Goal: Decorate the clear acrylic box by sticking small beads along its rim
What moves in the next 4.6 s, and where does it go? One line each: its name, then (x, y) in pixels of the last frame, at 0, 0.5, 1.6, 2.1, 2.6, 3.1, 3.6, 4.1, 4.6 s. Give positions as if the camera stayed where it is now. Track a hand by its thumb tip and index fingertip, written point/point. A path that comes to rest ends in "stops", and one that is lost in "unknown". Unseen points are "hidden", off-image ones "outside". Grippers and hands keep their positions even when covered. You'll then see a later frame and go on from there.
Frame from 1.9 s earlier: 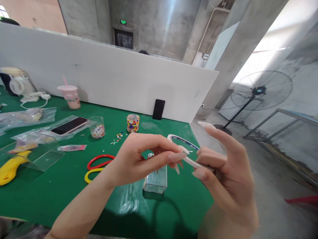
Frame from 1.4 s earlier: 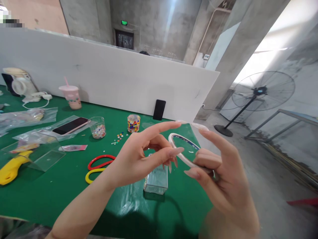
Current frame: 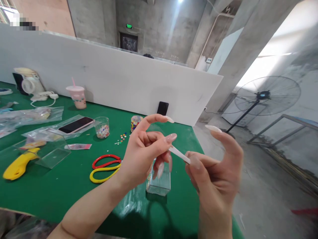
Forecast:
thin white tape roll: (182, 157) (212, 139) hidden (177, 151) stops
small piece of double-sided tape: hidden hidden hidden (198, 163) (195, 164) (192, 165) (192, 165) (196, 158) (206, 163)
left hand: (176, 133)/(166, 123) (131, 119)/(134, 104) (178, 150)/(182, 128) (172, 149)/(176, 168) (183, 186)/(191, 195) (178, 176)/(179, 193) (178, 173)/(180, 187) (182, 170)/(186, 186) (186, 169)/(186, 184)
right hand: (190, 157)/(207, 132) (235, 129)/(245, 125) (169, 173)/(175, 146) (193, 168)/(197, 152) (210, 192)/(188, 156) (194, 165)/(179, 153) (199, 164)/(179, 151) (200, 155)/(181, 150) (221, 162)/(194, 153)

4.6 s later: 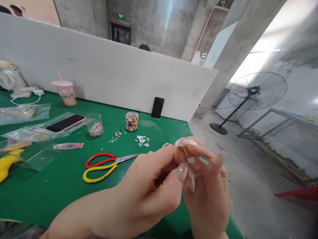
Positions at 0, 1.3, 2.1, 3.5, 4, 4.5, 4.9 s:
small piece of double-sided tape: (204, 159) (187, 162) hidden (211, 171) hidden hidden hidden
left hand: (182, 166)/(183, 183) (180, 166)/(168, 183) (176, 152)/(159, 169) (203, 208)/(167, 190) (192, 183)/(165, 192) (191, 195)/(167, 214) (210, 209)/(172, 214)
right hand: (219, 157)/(191, 149) (188, 166)/(173, 150) (168, 156)/(161, 146) (197, 170)/(186, 169) (180, 180)/(182, 195) (181, 188)/(184, 200) (188, 183)/(188, 191)

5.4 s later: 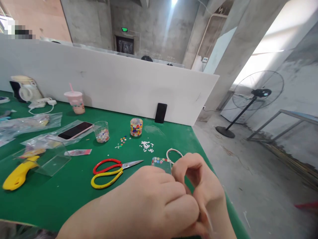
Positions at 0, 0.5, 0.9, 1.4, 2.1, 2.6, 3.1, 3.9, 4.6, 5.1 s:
small piece of double-sided tape: hidden hidden hidden (185, 158) (174, 153) (180, 151) (188, 157) (189, 165) stops
left hand: (207, 211)/(173, 219) (197, 222)/(184, 238) (175, 191)/(151, 211) (181, 157)/(165, 170) (166, 154)/(162, 166) (176, 157)/(168, 168) (180, 170)/(179, 178) (172, 170)/(178, 188) (167, 176)/(172, 189) (169, 176)/(169, 186)
right hand: outside/(182, 198) (239, 223)/(194, 206) (222, 152)/(194, 184) (189, 152)/(168, 151) (172, 153)/(162, 160) (181, 147)/(172, 155) (192, 149)/(176, 156) (194, 158)/(181, 162) (195, 158)/(181, 173) (194, 157)/(179, 167)

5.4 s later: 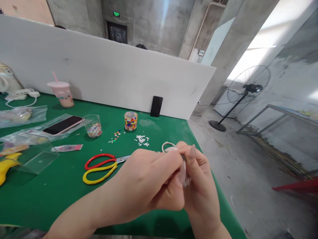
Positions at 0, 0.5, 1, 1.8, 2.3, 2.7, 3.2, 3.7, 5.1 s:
small piece of double-sided tape: (183, 157) (192, 156) (197, 160) (198, 161) (202, 158) (206, 160) (208, 168) (209, 165) (205, 162)
left hand: (165, 167)/(164, 180) (174, 168)/(161, 186) (191, 158)/(172, 172) (194, 163)/(175, 173) (195, 158)/(179, 174) (194, 160)/(199, 186) (195, 163)/(195, 185) (202, 166)/(200, 194) (201, 158)/(203, 186)
right hand: (188, 147)/(173, 163) (198, 144)/(182, 159) (204, 145)/(181, 156) (210, 150)/(185, 160) (210, 147)/(190, 157) (219, 150)/(193, 159) (215, 157)/(195, 168) (218, 152)/(198, 161) (212, 149)/(196, 158)

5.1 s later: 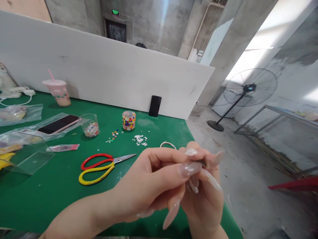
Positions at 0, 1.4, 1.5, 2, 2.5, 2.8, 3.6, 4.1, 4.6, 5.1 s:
left hand: (198, 160)/(200, 188) (200, 169)/(203, 184) (197, 170)/(198, 185) (197, 176)/(201, 189) (198, 173)/(199, 190) (195, 170)/(196, 186) (197, 171)/(197, 189) (206, 168)/(214, 193) (205, 167)/(215, 192) (205, 168)/(217, 195)
right hand: (208, 150)/(192, 159) (213, 152)/(191, 160) (213, 152)/(188, 159) (215, 152)/(191, 162) (214, 153)/(191, 161) (214, 152)/(189, 158) (213, 153)/(190, 166) (214, 153)/(192, 160) (212, 152)/(189, 162) (213, 151)/(189, 162)

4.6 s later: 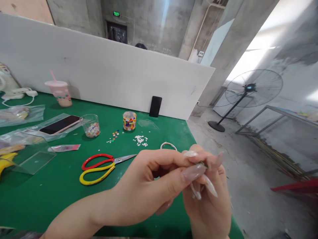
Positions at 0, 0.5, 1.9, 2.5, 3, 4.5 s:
left hand: (205, 167)/(215, 192) (205, 168)/(217, 195) (205, 169)/(220, 198) (203, 168)/(215, 192) (202, 167)/(213, 191) (195, 168)/(206, 186)
right hand: (212, 151)/(189, 161) (213, 150)/(189, 161) (219, 155)/(193, 165) (212, 157)/(192, 162) stops

